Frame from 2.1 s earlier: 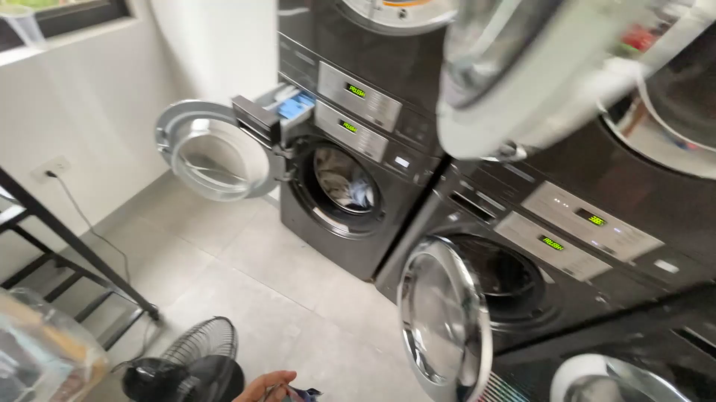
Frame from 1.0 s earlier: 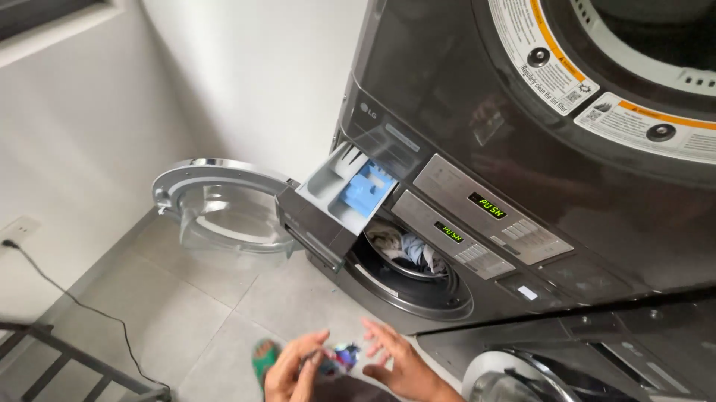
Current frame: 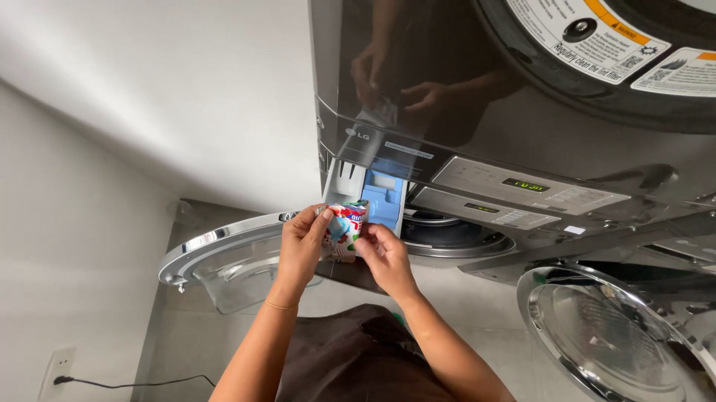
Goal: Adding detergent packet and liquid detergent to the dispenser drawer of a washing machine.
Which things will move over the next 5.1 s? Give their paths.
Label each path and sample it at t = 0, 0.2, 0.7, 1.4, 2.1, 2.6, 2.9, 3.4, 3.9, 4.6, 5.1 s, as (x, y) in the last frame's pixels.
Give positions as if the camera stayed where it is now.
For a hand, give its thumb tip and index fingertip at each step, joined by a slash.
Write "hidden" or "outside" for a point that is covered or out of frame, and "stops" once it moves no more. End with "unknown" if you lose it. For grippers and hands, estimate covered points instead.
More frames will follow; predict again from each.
red and white detergent sachet: (343, 229) (342, 228) (344, 222) (338, 219) (355, 200) (362, 189) (358, 193) stops
green and white Surf sachet: (361, 207) (362, 212) (367, 215) (398, 221) (435, 252) (410, 229) (386, 214) (378, 204) (379, 194) (384, 187) (378, 192)
left hand: (332, 210)/(339, 208) (332, 209)/(342, 208) (335, 209)/(346, 205) (320, 206)/(321, 203) (327, 211)/(332, 217) (355, 200)/(353, 189) (367, 221)/(366, 211) (360, 205)/(355, 197) (358, 189)/(359, 190) (365, 196)/(363, 197) (358, 193)/(356, 193)
right hand: (353, 240)/(355, 233) (372, 226)/(381, 202) (365, 222)/(363, 225) (416, 222)/(413, 217) (453, 257)/(449, 252) (424, 223)/(423, 215) (397, 205)/(395, 199) (388, 205)/(400, 187) (399, 200)/(397, 188) (377, 202)/(372, 198) (392, 203)/(387, 192)

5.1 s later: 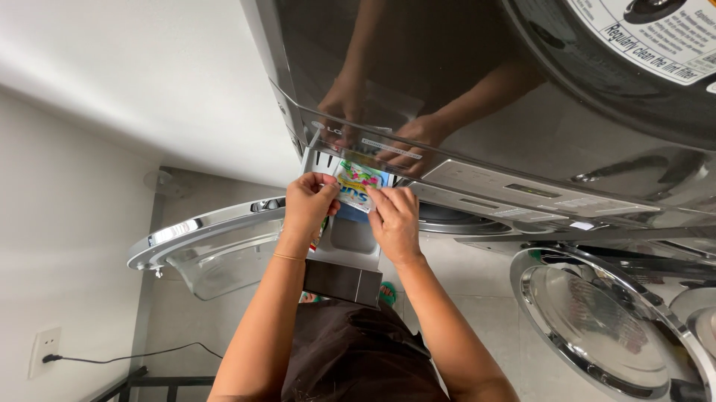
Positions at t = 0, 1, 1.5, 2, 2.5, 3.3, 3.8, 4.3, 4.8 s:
green and white Surf sachet: (359, 185) (358, 175) (366, 174) (348, 175) (353, 184) (362, 181) stops
left hand: (336, 185)/(335, 185) (351, 209)/(361, 186) unknown
right hand: (374, 201)/(367, 189) (369, 208)/(372, 186) (354, 200)/(354, 194) (350, 193)/(341, 184) (352, 200)/(343, 189) (352, 232)/(344, 186) (363, 233)/(340, 201) (363, 225)/(347, 185) (368, 223)/(335, 199)

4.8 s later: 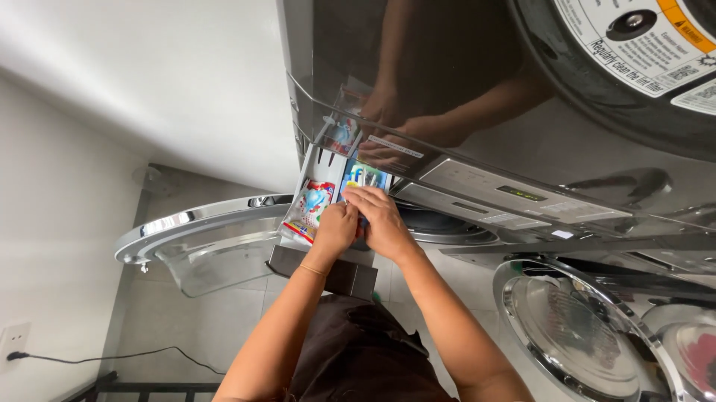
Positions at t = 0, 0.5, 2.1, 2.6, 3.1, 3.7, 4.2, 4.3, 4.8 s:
green and white Surf sachet: (365, 180) (362, 180) hidden hidden hidden (339, 247) stops
right hand: (372, 222)/(343, 196) (365, 206)/(350, 178) unknown

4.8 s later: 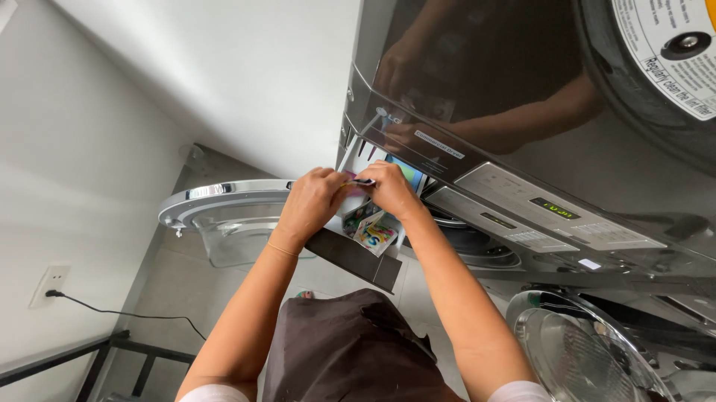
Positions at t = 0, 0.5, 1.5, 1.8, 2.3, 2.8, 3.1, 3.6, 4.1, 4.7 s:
left hand: (349, 189)/(344, 186) (344, 184)/(342, 180) (348, 181)/(351, 178) (353, 178)/(353, 183) (356, 183)/(355, 182) (351, 186)/(358, 184) (351, 188)/(357, 187) (353, 181)/(355, 178) stops

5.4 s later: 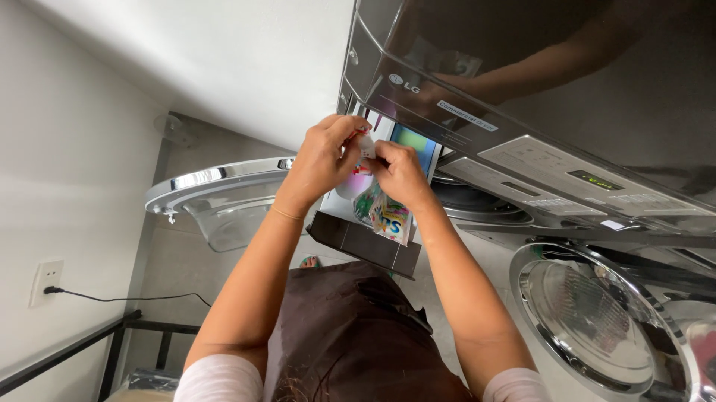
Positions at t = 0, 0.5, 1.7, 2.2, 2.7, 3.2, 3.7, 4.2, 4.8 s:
red and white detergent sachet: (365, 154) (372, 154) (369, 172) (368, 161) (373, 158) (369, 157) (374, 155) (354, 167) (340, 171)
left hand: (358, 142)/(367, 128) (362, 140)/(370, 137) (357, 142)/(363, 140) (371, 158)/(370, 140) (368, 154)/(376, 149) (366, 154)/(372, 153) (369, 151)/(379, 146) (346, 153)/(358, 149) (326, 168)/(317, 166)
right hand: (364, 160)/(373, 165) (363, 166)/(372, 163) (359, 168)/(360, 158) (368, 154)/(373, 166) (367, 163)/(372, 162) (364, 159)/(364, 157) (368, 160)/(365, 156) (382, 196)/(371, 187) (395, 204)/(396, 201)

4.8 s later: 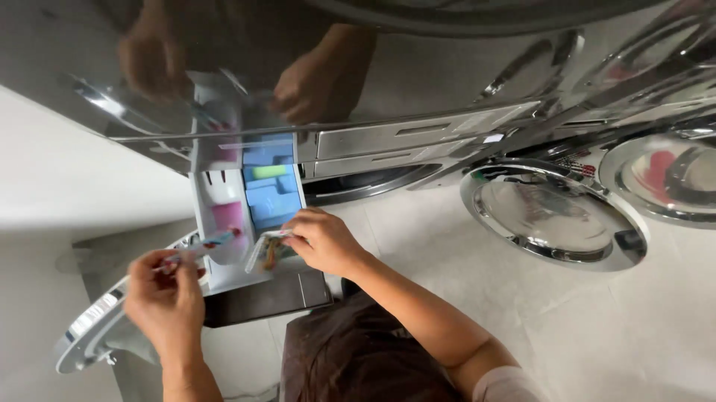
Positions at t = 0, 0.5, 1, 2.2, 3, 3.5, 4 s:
red and white detergent sachet: (205, 246) (223, 233) (224, 255) (227, 234) (421, 249) (476, 245) (500, 247)
green and white Surf sachet: (272, 249) (285, 222) (251, 278) (199, 247) (451, 226) (500, 224) (531, 229)
round chrome and glass washer door: (117, 313) (117, 313) (117, 313) (117, 313) (248, 349) (331, 302) (366, 233)
left hand: (185, 253)/(175, 256) (205, 266)/(197, 272) (215, 251)/(207, 246) (127, 258)/(124, 249) (204, 377)/(183, 355) (336, 336)/(298, 335) (397, 247)/(359, 256)
right hand: (285, 240)/(285, 236) (280, 225)/(290, 221) (275, 254)/(263, 258) (235, 232)/(231, 227) (445, 233)/(441, 222) (497, 232)/(492, 213) (528, 238)/(525, 216)

